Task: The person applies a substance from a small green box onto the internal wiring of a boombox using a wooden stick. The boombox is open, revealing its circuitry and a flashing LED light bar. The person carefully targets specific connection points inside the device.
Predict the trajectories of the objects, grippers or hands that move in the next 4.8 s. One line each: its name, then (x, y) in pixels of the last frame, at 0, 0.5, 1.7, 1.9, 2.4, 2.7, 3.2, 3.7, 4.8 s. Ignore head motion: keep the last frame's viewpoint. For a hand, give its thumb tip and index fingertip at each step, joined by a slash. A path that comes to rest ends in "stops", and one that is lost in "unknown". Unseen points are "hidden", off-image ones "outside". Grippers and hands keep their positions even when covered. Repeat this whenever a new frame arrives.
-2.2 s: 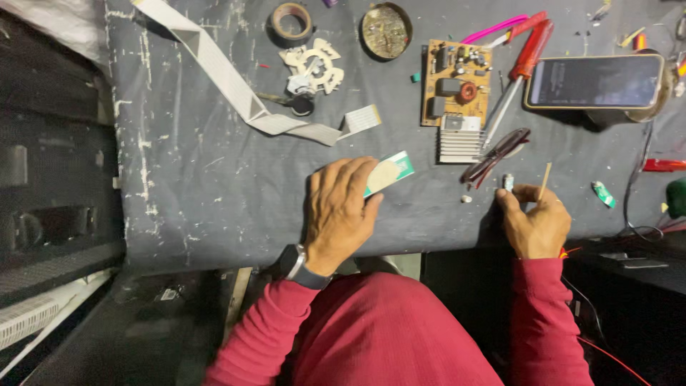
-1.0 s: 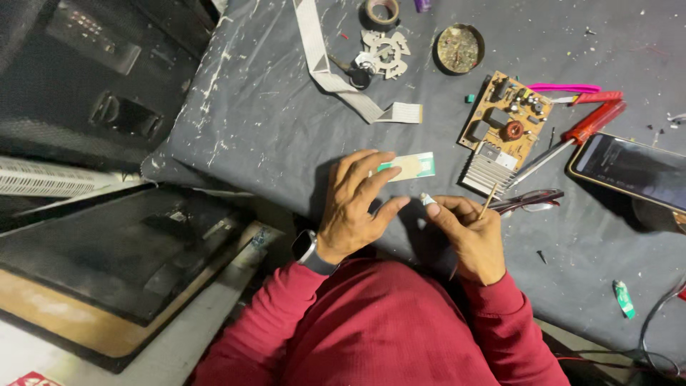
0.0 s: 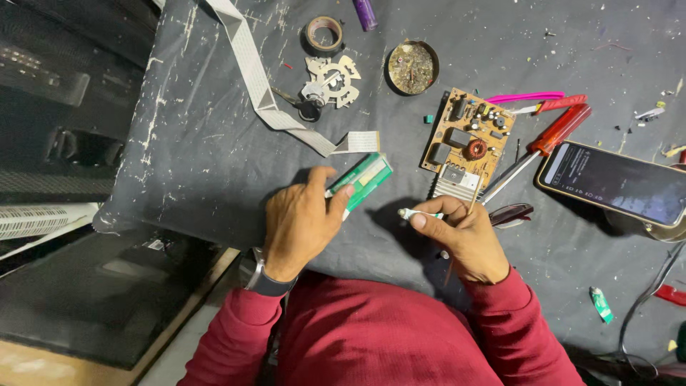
small green and white box: (359, 183) (367, 173) (382, 201) (383, 213) (382, 212) (379, 215) (377, 214) stops
white adhesive tube: (416, 214) (413, 219) (429, 229) (427, 234) (420, 229) (413, 227) (411, 220) (408, 219) (404, 216)
thin wooden stick: (467, 217) (466, 213) (489, 236) (487, 245) (473, 248) (465, 244) (462, 236) (455, 241) (451, 241)
left hand: (348, 189)/(329, 174) (374, 217)/(364, 191) (373, 221)/(366, 205) (382, 243)/(367, 214) (382, 227)/(372, 202) (382, 232)/(368, 207) (385, 233)/(366, 202) (379, 230)/(364, 201) (378, 231)/(364, 202)
right hand: (418, 221)/(416, 216) (410, 226)/(411, 221) (433, 236)/(428, 229) (431, 240)/(427, 235) (425, 236)/(423, 236) (418, 232)/(419, 233) (413, 228)/(416, 222) (412, 226)/(418, 225) (405, 223)/(411, 226)

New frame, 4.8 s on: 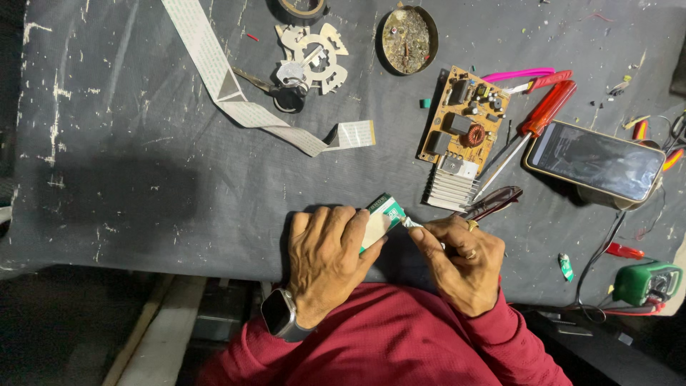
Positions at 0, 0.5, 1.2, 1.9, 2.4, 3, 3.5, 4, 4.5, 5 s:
white adhesive tube: (413, 224) (413, 225) (415, 228) (410, 228) (405, 225) (456, 245) (496, 260) (486, 251) (494, 255) (494, 255)
thin wooden stick: (469, 252) (468, 253) (479, 256) (475, 249) (456, 241) (418, 214) (549, 293) (532, 262) (561, 288) (603, 289)
left hand: (380, 240)/(365, 212) (378, 242)/(365, 212) (380, 241)/(364, 211) (379, 242)/(365, 213) (378, 238)/(364, 212) (383, 239)/(369, 213) (394, 244)/(380, 220) (393, 246)/(377, 222) (394, 246)/(376, 220) (413, 261)/(381, 221)
right hand: (414, 232)/(422, 236) (418, 232)/(422, 234) (418, 235)/(426, 240) (414, 235)/(415, 238) (408, 231)/(412, 237) (416, 231)/(433, 230) (504, 275)/(496, 263) (495, 262)/(498, 268) (539, 268)/(536, 276) (571, 273)/(579, 275)

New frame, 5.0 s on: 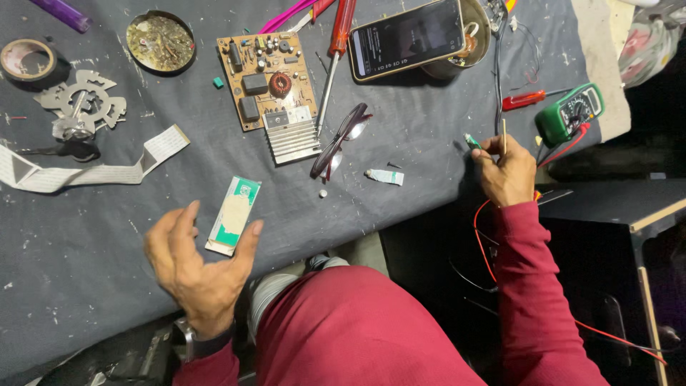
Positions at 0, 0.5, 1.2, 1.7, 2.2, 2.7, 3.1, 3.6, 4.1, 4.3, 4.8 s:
green adhesive tube: (473, 144) (348, 214) (285, 209) (269, 219) (259, 217) (265, 224) (252, 218) (263, 217) (262, 211) (271, 210) (271, 209)
thin wooden stick: (505, 147) (398, 210) (335, 180) (303, 228) (305, 214) (302, 217) (290, 211) (298, 207) (298, 197) (310, 193) (312, 196)
left hand: (261, 222)/(197, 205) (338, 251)/(326, 222) (282, 240)/(278, 241) (266, 247)/(264, 256) (249, 234)/(258, 250) (249, 240)/(262, 249) (237, 236)/(233, 255) (243, 232)/(239, 251) (246, 224)/(245, 248) (254, 225)/(252, 247) (259, 225)/(252, 250)
right hand: (471, 151)/(481, 148) (357, 219)/(353, 218) (295, 226)/(304, 230) (277, 244)/(297, 238) (283, 229)/(294, 244) (276, 235)/(296, 254) (262, 231)/(279, 243) (275, 225)/(284, 243) (273, 216)/(279, 231) (282, 218)/(298, 230) (287, 212)/(303, 229)

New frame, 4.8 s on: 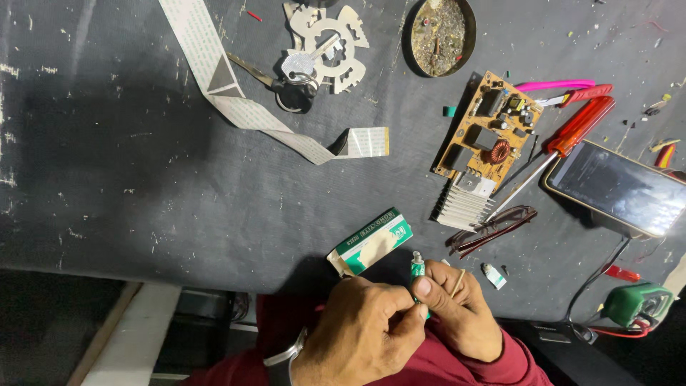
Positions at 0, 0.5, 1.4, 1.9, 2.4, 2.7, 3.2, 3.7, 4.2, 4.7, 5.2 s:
green adhesive tube: (418, 276) (417, 272) (423, 269) (422, 266) (420, 265) (416, 261) (411, 254) (410, 269) (417, 266) (416, 262) (412, 254)
thin wooden stick: (458, 285) (462, 282) (471, 279) (472, 277) (469, 273) (465, 267) (458, 257) (462, 275) (467, 281) (469, 275) (462, 260)
left hand: (423, 308)/(398, 324) (425, 311)/(402, 324) (430, 313)/(407, 324) (429, 309)/(404, 322) (429, 308)/(403, 321) (427, 304)/(404, 316) (422, 294)/(397, 311) (413, 307)/(390, 318) (425, 303)/(400, 317) (425, 304)/(396, 318) (421, 296)/(395, 311)
right hand: (422, 280)/(422, 302) (424, 278)/(434, 301) (432, 276)/(437, 300) (432, 276)/(439, 300) (429, 272)/(443, 297) (426, 267)/(441, 293) (420, 259)/(432, 281) (420, 268)/(419, 288) (424, 271)/(431, 296) (427, 269)/(432, 291) (422, 259)/(433, 284)

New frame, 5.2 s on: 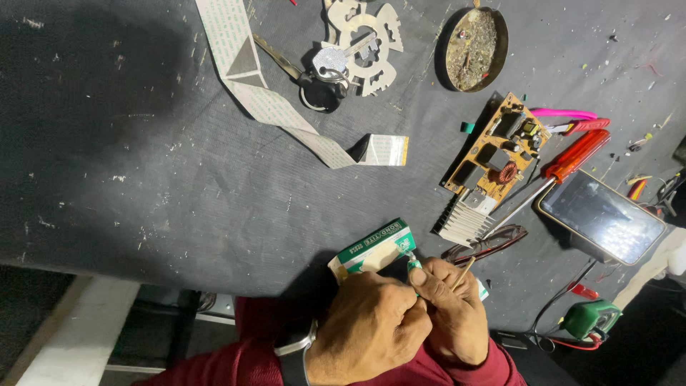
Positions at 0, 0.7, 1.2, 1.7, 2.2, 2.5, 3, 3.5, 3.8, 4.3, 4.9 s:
small green and white box: (372, 252) (372, 252) (381, 251) (381, 249) (385, 252) (382, 252) (394, 283) (427, 336) (441, 355) (458, 373) outside
green adhesive tube: (414, 267) (429, 293) (412, 279) (416, 277) (543, 314) (504, 271) (506, 278) stops
thin wooden stick: (462, 277) (483, 298) (457, 281) (456, 274) (507, 286) (533, 293) outside outside outside outside outside
left hand: (425, 313)/(396, 325) (428, 328)/(383, 336) (381, 276)/(374, 237) (374, 271)/(374, 239) (391, 273)/(390, 245) (396, 274)/(398, 251) (416, 313)/(415, 291) (450, 365)/(452, 343) (465, 379)/(489, 352) outside/(516, 368) outside
right hand: (421, 272)/(431, 297) (433, 285)/(433, 306) (414, 268)/(414, 292) (418, 258)/(417, 285) (547, 333)/(554, 333) (524, 293)/(526, 284) (566, 378)/(510, 383) outside outside outside outside

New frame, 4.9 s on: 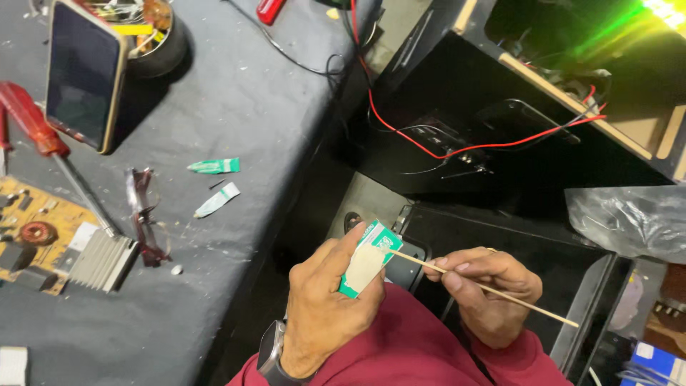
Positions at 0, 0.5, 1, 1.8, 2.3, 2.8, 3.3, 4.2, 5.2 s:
small green and white box: (368, 258) (537, 203) (605, 174) (606, 108) (608, 89) (594, 99) (639, 118) (649, 142) (649, 141)
thin wooden stick: (481, 286) (634, 243) (681, 237) (683, 195) outside outside outside outside outside
left hand: (377, 271)/(364, 224) (540, 215)/(541, 168) (605, 187)/(609, 143) (598, 120)/(616, 80) (602, 101)/(619, 67) (585, 108)/(603, 74) (630, 129)/(643, 92) (641, 154)/(651, 113) (642, 155)/(650, 113)
right hand: (451, 276)/(462, 267) (593, 232)/(611, 225) (636, 221)/(661, 212) (636, 176)/(662, 168) (647, 164)/(672, 153) (644, 169)/(668, 158) outside (682, 194)/outside (684, 195)/outside

